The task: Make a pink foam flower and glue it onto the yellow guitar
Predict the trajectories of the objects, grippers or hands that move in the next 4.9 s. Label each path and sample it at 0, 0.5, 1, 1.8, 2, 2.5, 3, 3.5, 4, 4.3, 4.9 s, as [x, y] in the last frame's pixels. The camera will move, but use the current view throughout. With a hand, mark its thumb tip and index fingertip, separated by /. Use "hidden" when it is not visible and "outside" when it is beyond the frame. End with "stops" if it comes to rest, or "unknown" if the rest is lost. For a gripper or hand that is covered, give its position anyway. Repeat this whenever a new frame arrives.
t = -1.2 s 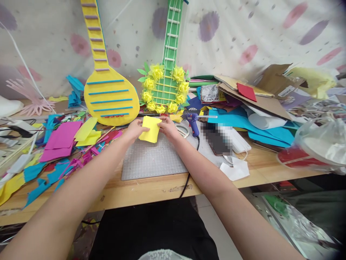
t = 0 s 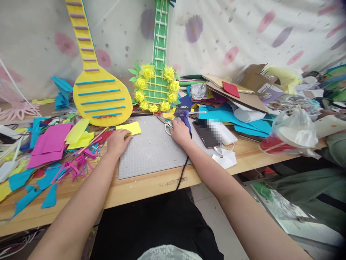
thin pale yellow sheet: hidden hidden hidden hidden hidden hidden hidden hidden hidden [128, 127] [148, 134]
blue hot glue gun: [184, 116] [185, 115] [196, 113] [189, 114] [186, 116] stops
left hand: [132, 135]/[132, 134] [143, 128]/[144, 126] [176, 122]/[173, 122] [147, 126]/[147, 127] [137, 135]/[135, 130] [133, 131]/[135, 131] unknown
right hand: [171, 129]/[171, 125] [182, 123]/[189, 120] [189, 114]/[190, 115] [187, 123]/[193, 119] [177, 128]/[181, 127] [150, 142]/[149, 140] [130, 121]/[132, 125] [134, 128]/[131, 126] [137, 131]/[133, 125] [137, 127]/[134, 122] [164, 134]/[155, 128]

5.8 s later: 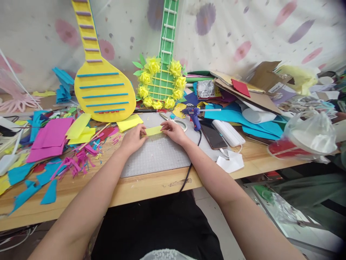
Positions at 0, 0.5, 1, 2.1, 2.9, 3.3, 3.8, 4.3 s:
left hand: [148, 138]/[146, 130] [144, 131]/[139, 125] [144, 132]/[137, 124] [144, 131]/[138, 124] [153, 135]/[146, 131] [153, 136]/[145, 132] [150, 134]/[146, 131] [136, 133]/[139, 128]
right hand: [164, 132]/[160, 126] [163, 132]/[162, 119] [163, 133]/[161, 120] [164, 132]/[160, 121] [156, 132]/[156, 125] [164, 131]/[160, 123] [156, 134]/[150, 129] [157, 134]/[151, 129]

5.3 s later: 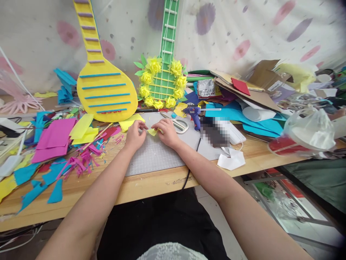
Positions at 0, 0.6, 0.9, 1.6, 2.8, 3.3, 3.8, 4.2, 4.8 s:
left hand: [145, 131]/[144, 125] [147, 131]/[140, 124] [143, 132]/[140, 123] [146, 137]/[147, 137] [146, 136]/[147, 136] [150, 135]/[147, 135] [150, 135]/[147, 135] [151, 135]/[147, 135] [145, 136]/[145, 136]
right hand: [160, 131]/[152, 129] [157, 132]/[152, 133] [157, 133]/[154, 135] [152, 135]/[153, 134] [154, 134]/[155, 135] [152, 135]/[155, 135] [154, 134]/[155, 133] [155, 133]/[155, 128] [151, 136]/[153, 128]

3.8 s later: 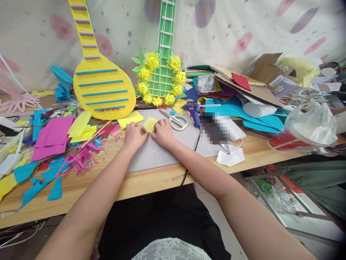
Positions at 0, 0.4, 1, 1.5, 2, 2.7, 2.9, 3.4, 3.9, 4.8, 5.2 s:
left hand: [149, 132]/[146, 132] [149, 133]/[146, 132] [144, 133]/[144, 133] [139, 130]/[141, 124] [140, 132]/[145, 127] [145, 135]/[152, 131] [147, 135]/[152, 127] [149, 135]/[149, 119] [149, 135]/[150, 134] [151, 136]/[150, 133] [151, 136]/[150, 132]
right hand: [152, 132]/[154, 130] [154, 130]/[153, 125] [150, 133]/[152, 126] [155, 131]/[151, 130] [158, 130]/[153, 131] [159, 132]/[151, 130] [158, 133]/[151, 128] [156, 134]/[151, 125] stops

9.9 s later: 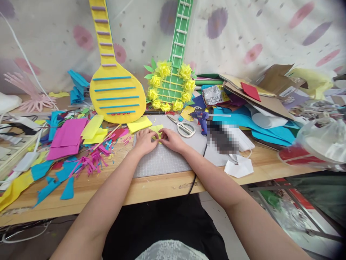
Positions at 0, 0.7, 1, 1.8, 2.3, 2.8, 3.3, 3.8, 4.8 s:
left hand: [158, 140]/[158, 139] [149, 138]/[157, 137] [146, 139]/[155, 129] [150, 138]/[156, 130] [151, 133]/[154, 125] [155, 139]/[159, 127] [145, 137]/[153, 123] [149, 137]/[156, 124] [153, 138]/[155, 126]
right hand: [160, 140]/[158, 134] [159, 140]/[157, 134] [158, 144]/[158, 131] [171, 134]/[166, 125] [173, 131]/[168, 124] [171, 132]/[167, 124] [158, 142]/[155, 136] [163, 137]/[157, 130] [162, 137]/[157, 130]

